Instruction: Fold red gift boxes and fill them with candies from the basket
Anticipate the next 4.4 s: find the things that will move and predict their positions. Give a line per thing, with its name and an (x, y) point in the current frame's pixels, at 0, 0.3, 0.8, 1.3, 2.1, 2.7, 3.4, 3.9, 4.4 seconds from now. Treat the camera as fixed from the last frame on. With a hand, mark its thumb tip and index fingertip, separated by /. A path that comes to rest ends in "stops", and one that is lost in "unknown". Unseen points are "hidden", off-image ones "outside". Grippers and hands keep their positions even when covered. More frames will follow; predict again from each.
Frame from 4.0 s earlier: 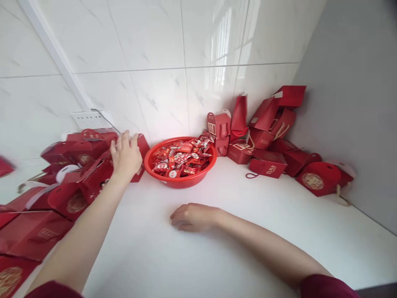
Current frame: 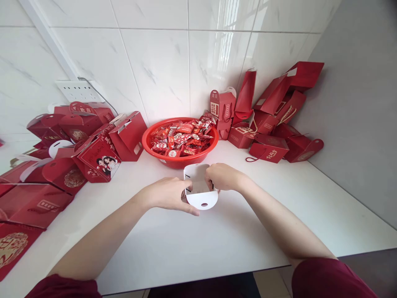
red gift box with gold emblem and tan rope handle: (200, 187) (199, 192) (201, 190) (197, 184) (192, 178) (191, 178) (197, 188) (196, 183) (201, 185)
dark red candy packet with gold lettering: hidden hidden hidden hidden hidden hidden (208, 133) (219, 132) (209, 154)
left hand: (198, 217)/(192, 194) (200, 209)/(185, 200) (204, 202)/(192, 188) (199, 199)/(187, 162) (194, 189)/(186, 164) (194, 190)/(188, 164) (196, 207)/(189, 173) (195, 203)/(188, 166) (196, 208)/(191, 168)
right hand: (219, 185)/(212, 192) (220, 180)/(209, 186) (207, 174)/(207, 179) (198, 158)/(193, 171) (214, 148)/(210, 157) (186, 157)/(186, 152) (215, 136)/(210, 132) (223, 146)/(221, 120) (217, 161)/(204, 154)

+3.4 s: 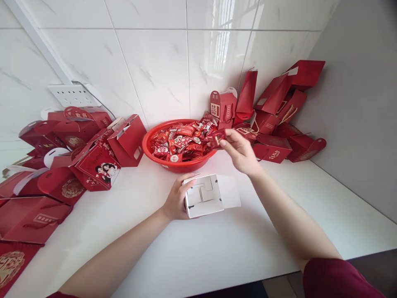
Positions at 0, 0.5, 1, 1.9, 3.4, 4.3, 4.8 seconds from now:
red gift box with gold emblem and tan rope handle: (203, 196) (202, 191) (207, 194) (208, 196) (205, 192) (197, 185) (197, 185)
dark red candy packet with gold lettering: (214, 139) (228, 140) (216, 161) (200, 175) (205, 195) (198, 186) (198, 187)
left hand: (203, 215)/(195, 181) (202, 212)/(193, 172) (203, 216)/(196, 174) (208, 215)/(199, 175) (202, 209)/(199, 177) (197, 197)/(192, 171) (196, 196)/(192, 171)
right hand: (221, 143)/(216, 138) (233, 155)/(230, 127) (225, 168)/(211, 161) (210, 171)/(208, 171) (202, 148)/(206, 158) (185, 164)/(181, 152) (185, 158)/(179, 154)

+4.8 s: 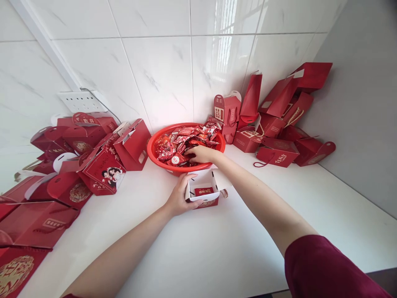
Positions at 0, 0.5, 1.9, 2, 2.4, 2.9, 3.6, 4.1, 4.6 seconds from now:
red gift box with gold emblem and tan rope handle: (202, 190) (203, 189) (213, 202) (211, 201) (205, 196) (205, 191) (209, 194) (208, 194) (205, 188)
dark red candy packet with gold lettering: (203, 191) (202, 192) (213, 209) (212, 208) (203, 203) (205, 197) (210, 201) (210, 201) (204, 195)
small orange-red candy packet: hidden hidden hidden hidden (196, 161) (206, 155) (226, 164) (199, 194) (194, 192)
left hand: (202, 201)/(197, 176) (202, 208)/(196, 177) (210, 221)/(207, 186) (209, 220)/(206, 185) (202, 211)/(197, 179) (204, 210)/(196, 177) (206, 209)/(201, 177) (204, 210)/(200, 178) (203, 204)/(192, 173)
right hand: (190, 161)/(184, 157) (190, 146)/(190, 148) (209, 148)/(206, 153) (205, 153)/(204, 159) (195, 164)/(194, 165) (208, 156)/(204, 152) (220, 154)/(217, 152) (197, 157)/(193, 160) (192, 169)/(180, 149)

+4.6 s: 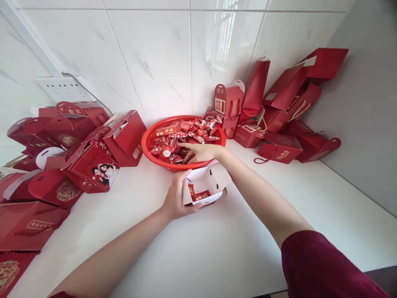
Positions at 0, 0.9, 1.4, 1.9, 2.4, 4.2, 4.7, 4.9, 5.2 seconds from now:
red gift box with gold emblem and tan rope handle: (203, 187) (206, 194) (208, 200) (207, 194) (207, 195) (209, 223) (211, 222) (210, 215) (208, 212)
dark red candy packet with gold lettering: (202, 195) (203, 196) (209, 203) (208, 201) (209, 202) (212, 232) (214, 222) (215, 217) hidden
small orange-red candy packet: (192, 192) (191, 191) (196, 204) (196, 202) (197, 202) (202, 238) hidden hidden hidden
red and white patterned candy: hidden (190, 146) (192, 140) (190, 152) (185, 153) (202, 220) (206, 214) (207, 211) hidden
left hand: (201, 204)/(190, 171) (204, 218)/(192, 180) (206, 226)/(198, 185) (205, 219)/(195, 179) (205, 221)/(197, 180) (175, 237)/(193, 193) (196, 262)/(209, 208) (195, 223)/(204, 208) (197, 210)/(204, 196)
right hand: (190, 167)/(177, 145) (191, 147)/(190, 142) (193, 142)/(192, 137) (189, 146)/(186, 150) (188, 150)/(184, 154) (234, 221)/(235, 228) (225, 195)/(226, 187) (231, 222)/(227, 204) (220, 223)/(213, 200)

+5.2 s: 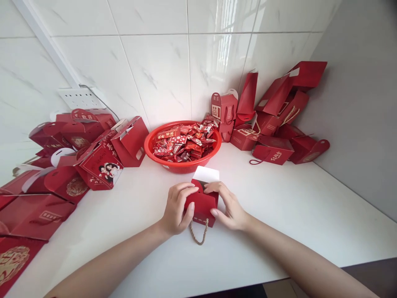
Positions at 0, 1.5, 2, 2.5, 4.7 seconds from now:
red gift box with gold emblem and tan rope handle: (202, 203) (137, 206) (114, 207) outside (32, 148)
left hand: (192, 201)/(198, 189) (147, 205)/(141, 198) (113, 201)/(108, 182) (10, 131)/outside (196, 215)/(209, 209)
right hand: (211, 212)/(206, 192) (211, 214)/(201, 213) (214, 213)/(204, 212) (213, 206)/(204, 205) unknown

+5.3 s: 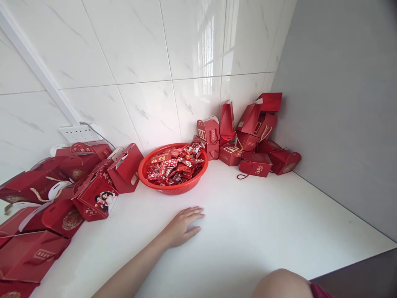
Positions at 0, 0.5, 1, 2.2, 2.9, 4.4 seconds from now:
red gift box with gold lettering and red loop handle: (255, 165) (255, 165) (255, 165) (255, 165) (259, 167) (203, 219)
left hand: (199, 230)/(206, 217) (207, 212)/(206, 197) (203, 206)/(204, 195) (200, 206)/(204, 197) (202, 214)/(205, 204) (192, 219)/(206, 218)

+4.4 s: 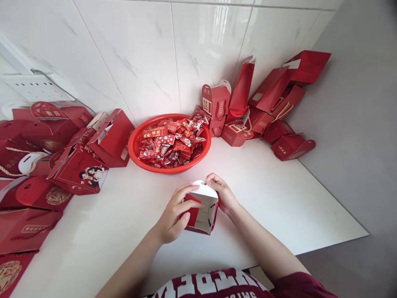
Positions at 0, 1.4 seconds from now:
red gift box with gold lettering and red loop handle: (200, 209) (184, 200)
left hand: (189, 212)/(203, 209) (169, 197)/(165, 206)
right hand: (207, 181)/(208, 183) (211, 191)/(208, 192)

